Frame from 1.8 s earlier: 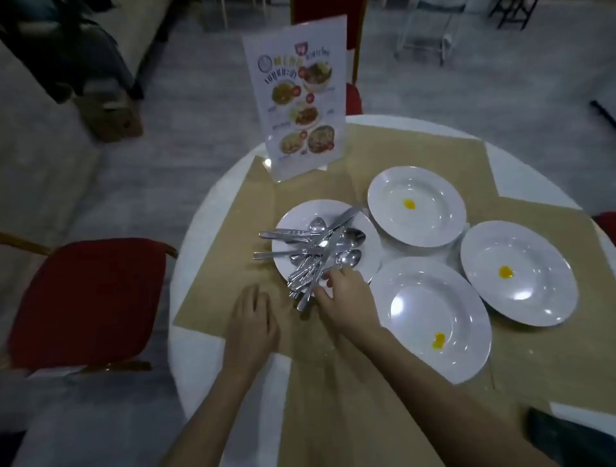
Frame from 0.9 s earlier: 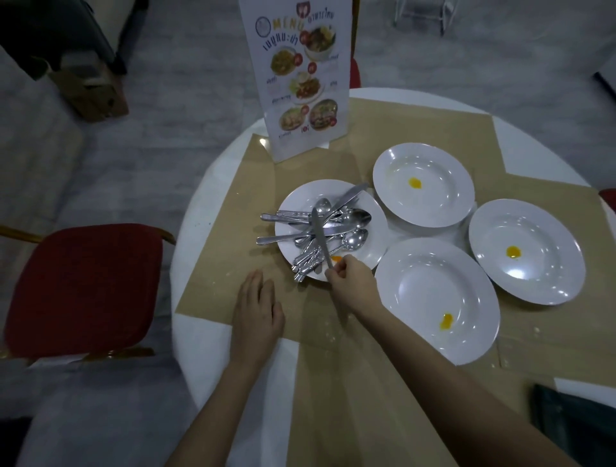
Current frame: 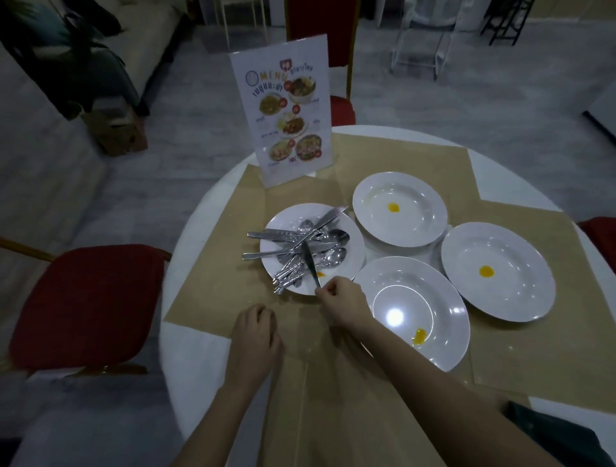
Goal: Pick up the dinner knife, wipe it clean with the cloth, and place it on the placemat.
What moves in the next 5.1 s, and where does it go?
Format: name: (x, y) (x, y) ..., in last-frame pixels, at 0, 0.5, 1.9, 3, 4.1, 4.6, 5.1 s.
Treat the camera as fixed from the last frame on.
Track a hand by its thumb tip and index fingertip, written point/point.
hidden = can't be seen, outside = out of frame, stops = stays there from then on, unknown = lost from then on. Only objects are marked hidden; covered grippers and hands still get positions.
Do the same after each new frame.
silver dinner knife: (316, 278) (311, 267) (298, 265) (308, 272) (402, 407) (461, 439) (504, 441)
dark green cloth: (563, 443) (563, 443) (563, 443) (563, 443) (563, 443) (546, 457) (516, 428)
left hand: (271, 332)/(270, 323) (267, 325)/(267, 313) (268, 328)/(269, 316) (289, 300)/(292, 310) (364, 448)/(373, 459) outside outside
right hand: (320, 287)/(324, 296) (312, 282)/(319, 285) (300, 304)/(306, 312) (305, 314)/(308, 316) (456, 466)/(447, 458) outside/(552, 426) (552, 433)/(540, 415)

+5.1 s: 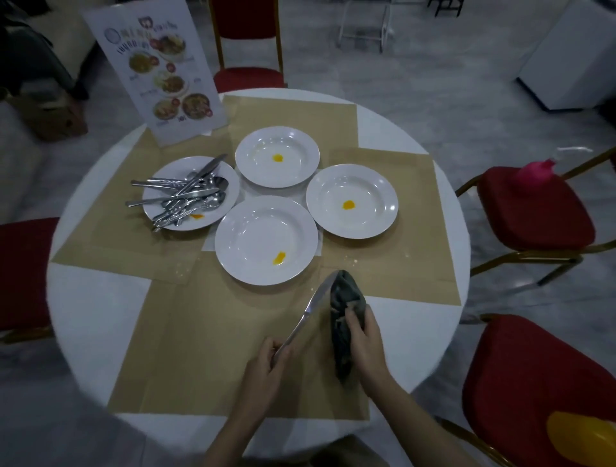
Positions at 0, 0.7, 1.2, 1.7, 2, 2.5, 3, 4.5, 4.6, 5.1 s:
silver dinner knife: (305, 315) (335, 336) (324, 323) (327, 333) (319, 333) (328, 334) (325, 332) (323, 325) (318, 333) (325, 330)
dark green cloth: (345, 318) (335, 318) (316, 317) (325, 324) (335, 312) (327, 323) (326, 320) (320, 324) (333, 316) (375, 307)
left hand: (288, 345)/(283, 361) (318, 354)/(316, 373) (309, 344)/(311, 363) (308, 353)/(313, 366) (311, 343)/(308, 329) (317, 348)/(320, 373) (314, 345)/(319, 369) (305, 341)/(308, 363) (305, 343)/(305, 365) (295, 354)/(298, 371)
right hand: (348, 308)/(346, 298) (354, 295)/(345, 303) (330, 298)/(323, 303) (340, 305)/(333, 309) (350, 296)/(341, 305) (334, 309)/(330, 310) (333, 301)/(331, 304) (329, 308)/(325, 308) (343, 299)/(337, 302) (385, 288)/(381, 292)

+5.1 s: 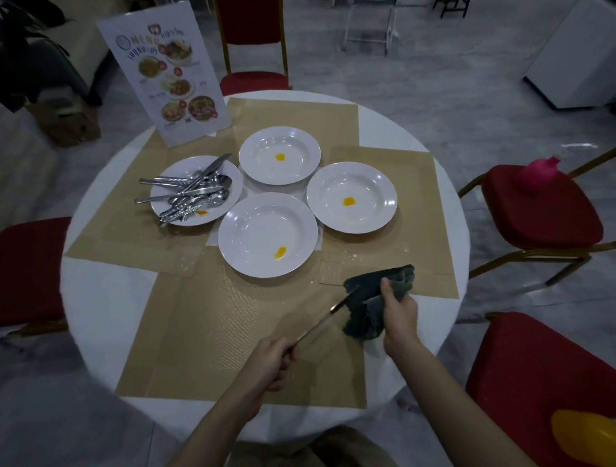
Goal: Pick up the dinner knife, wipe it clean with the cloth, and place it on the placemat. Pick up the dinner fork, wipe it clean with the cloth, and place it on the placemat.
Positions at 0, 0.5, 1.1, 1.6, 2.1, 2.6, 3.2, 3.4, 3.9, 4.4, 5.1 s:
silver dinner knife: (322, 319) (326, 341) (329, 339) (330, 340) (334, 339) (338, 336) stops
dark green cloth: (372, 299) (395, 318) (386, 324) (380, 324) (379, 324) (372, 322) (298, 286) (260, 263) (221, 240) stops
left hand: (292, 341)/(294, 356) (326, 361)/(330, 369) (332, 360)/(330, 367) (336, 353)/(331, 359) (333, 355)/(328, 360) (320, 354)/(320, 354) (242, 319)/(247, 324) (217, 293)/(221, 297) (178, 209)/(180, 207) (180, 209)/(178, 208) (162, 210)/(158, 210)
right hand: (382, 279)/(378, 284) (408, 298)/(404, 299) (400, 302)/(394, 301) (392, 303)/(387, 302) (392, 302)/(385, 302) (387, 301)/(373, 303) (313, 270)/(300, 274) (275, 250)/(264, 254) (233, 226)/(226, 227) (227, 222)/(225, 223) (232, 219)/(228, 221)

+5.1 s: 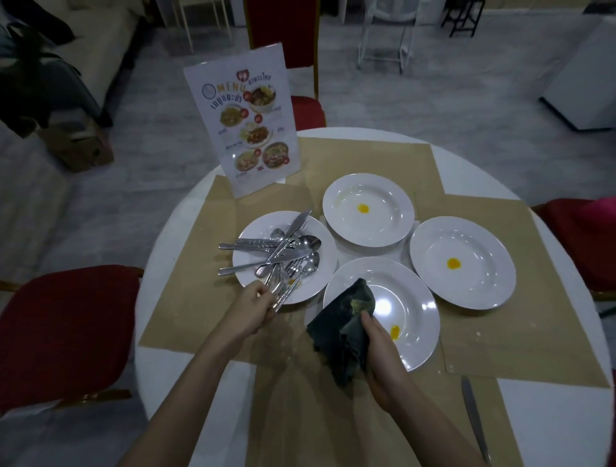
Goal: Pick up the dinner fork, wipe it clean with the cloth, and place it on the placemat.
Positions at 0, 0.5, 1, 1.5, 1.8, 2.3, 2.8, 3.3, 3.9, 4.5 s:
dark green cloth: (343, 328) (402, 390) (464, 410) (459, 428) (449, 418) (476, 416) (476, 407) (465, 428) (475, 413) (475, 424)
silver dinner fork: (274, 291) (409, 428) (477, 462) (489, 462) (484, 462) (503, 463) (496, 462) (487, 454) (498, 453) (487, 413)
left hand: (273, 297)/(272, 300) (413, 431)/(421, 456) outside outside outside outside outside (484, 454)/outside outside outside
right hand: (362, 310)/(347, 305) (418, 370)/(399, 371) (481, 395)/(461, 395) (479, 413)/(457, 407) (468, 409)/(450, 398) (483, 388)/(471, 397) (487, 377)/(470, 385) (480, 403)/(456, 405) (483, 395)/(468, 398) (486, 424)/(467, 417)

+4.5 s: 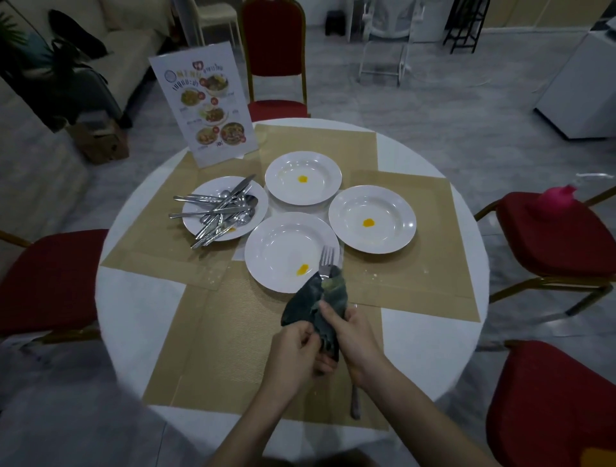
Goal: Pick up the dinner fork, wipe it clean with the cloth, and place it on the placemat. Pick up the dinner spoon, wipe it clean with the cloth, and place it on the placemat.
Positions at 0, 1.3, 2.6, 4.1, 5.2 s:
dark green cloth: (317, 306) (396, 334) (239, 265) (300, 285) (322, 331)
silver dinner fork: (321, 294) (325, 352) hidden (309, 350) hidden
silver dinner spoon: (226, 227) (226, 227) (222, 229) (273, 297) (317, 346)
left hand: (316, 331)/(323, 345) (317, 381)/(323, 395) (208, 241)/(214, 234) (269, 302)/(276, 311) (312, 352)/(317, 369)
right hand: (320, 303)/(316, 305) (411, 315)/(400, 315) (250, 249)/(243, 250) (313, 268)/(305, 267) (324, 315)/(324, 317)

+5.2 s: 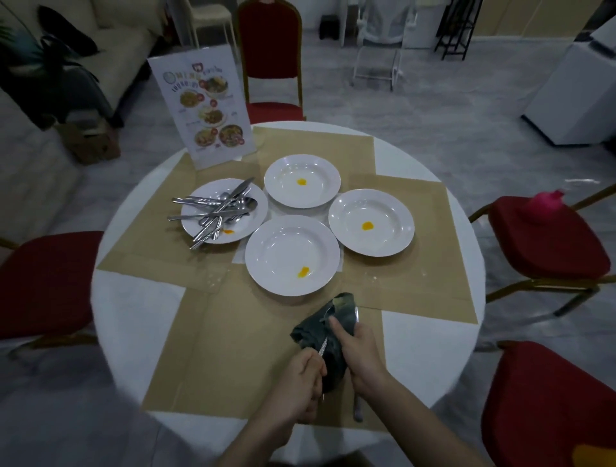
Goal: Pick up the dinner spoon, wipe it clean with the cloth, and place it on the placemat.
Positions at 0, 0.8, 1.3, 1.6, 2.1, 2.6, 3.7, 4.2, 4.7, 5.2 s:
dark green cloth: (325, 333) (353, 345) (348, 329) (353, 331) (350, 339) (335, 329) (341, 324) (376, 327) (392, 354) (376, 342)
silver dinner spoon: (322, 349) (339, 353) (349, 359) (350, 365) (353, 362) (340, 352) (330, 372) (315, 362) (301, 359) (307, 352)
left hand: (317, 354)/(323, 372) (332, 350)/(339, 372) (343, 357)/(346, 379) (343, 367)/(347, 388) (345, 362)/(350, 383) (334, 353)/(339, 375) (323, 372)/(328, 393) (311, 371)/(318, 391) (297, 370)/(300, 367) (307, 357)/(304, 367)
right hand: (328, 318)/(327, 320) (364, 323)/(353, 326) (355, 318)/(346, 322) (360, 317)/(355, 321) (357, 326)/(348, 329) (340, 318)/(332, 323) (344, 314)/(347, 323) (383, 312)/(383, 317) (405, 339)/(407, 337) (382, 325)/(380, 322)

